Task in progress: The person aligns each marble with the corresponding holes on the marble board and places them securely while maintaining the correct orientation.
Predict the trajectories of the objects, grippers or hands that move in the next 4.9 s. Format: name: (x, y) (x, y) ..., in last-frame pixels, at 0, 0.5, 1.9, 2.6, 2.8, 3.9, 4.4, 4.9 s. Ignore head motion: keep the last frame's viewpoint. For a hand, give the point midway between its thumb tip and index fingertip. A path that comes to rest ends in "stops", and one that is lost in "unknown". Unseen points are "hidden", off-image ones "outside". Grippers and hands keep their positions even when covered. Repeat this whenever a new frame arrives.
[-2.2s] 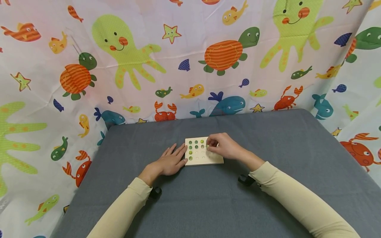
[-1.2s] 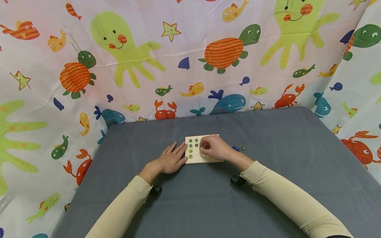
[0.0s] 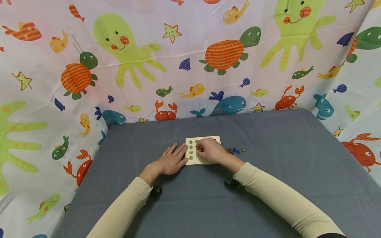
green glass marble: (243, 150) (243, 150) (243, 150) (243, 150) (244, 149) (244, 147) (242, 147) (230, 148)
right hand: (198, 151) (198, 151) (226, 150) (243, 149) (243, 149) (244, 147) (242, 147) (230, 148)

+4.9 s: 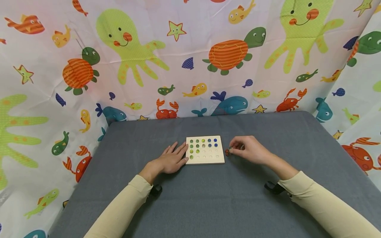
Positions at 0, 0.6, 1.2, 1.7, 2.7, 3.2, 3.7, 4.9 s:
green glass marble: (231, 149) (220, 149) (210, 151) (204, 153) (199, 156) stops
right hand: (231, 149) (220, 150) (210, 152) (205, 154) (200, 156) (198, 157) (199, 157) (229, 153)

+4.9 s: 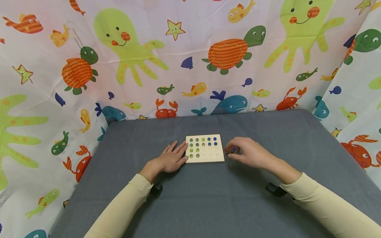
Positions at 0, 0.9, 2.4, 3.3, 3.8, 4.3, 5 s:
blue glass marble: (238, 151) (238, 152) (237, 149) (219, 146) (214, 147) (209, 148) (204, 150)
right hand: (228, 153) (238, 152) (236, 149) (220, 147) (214, 148) (209, 149) (205, 151)

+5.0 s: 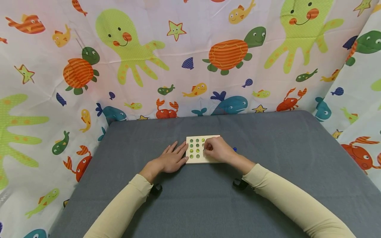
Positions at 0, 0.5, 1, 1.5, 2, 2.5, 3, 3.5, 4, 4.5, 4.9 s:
blue glass marble: (235, 149) (235, 149) (235, 149) (235, 149) (235, 149) (235, 149) (235, 149) (235, 149) (236, 148) (229, 147) (220, 149)
right hand: (205, 151) (205, 151) (205, 150) (212, 150) (234, 148) (236, 149) (235, 150) (235, 150) (236, 148) (229, 148) (220, 150)

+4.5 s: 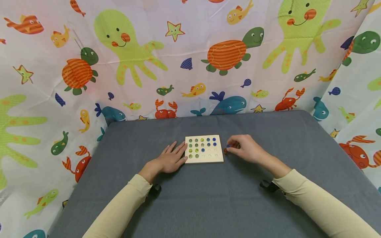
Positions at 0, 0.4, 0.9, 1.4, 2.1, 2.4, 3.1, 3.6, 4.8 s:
blue glass marble: (228, 147) (219, 149) (209, 153) (205, 155) stops
right hand: (228, 148) (218, 150) (209, 154) (205, 156) (203, 157) (207, 154) (231, 151) stops

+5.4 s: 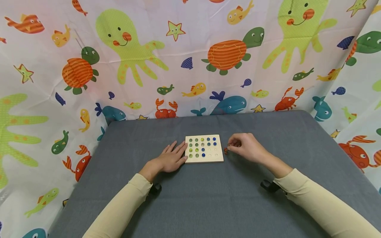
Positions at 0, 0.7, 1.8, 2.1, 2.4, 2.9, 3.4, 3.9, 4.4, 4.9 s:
amber glass marble: (229, 146) (218, 146) (210, 150) stops
right hand: (229, 146) (218, 146) (210, 150) (211, 150) (219, 145) (230, 145) stops

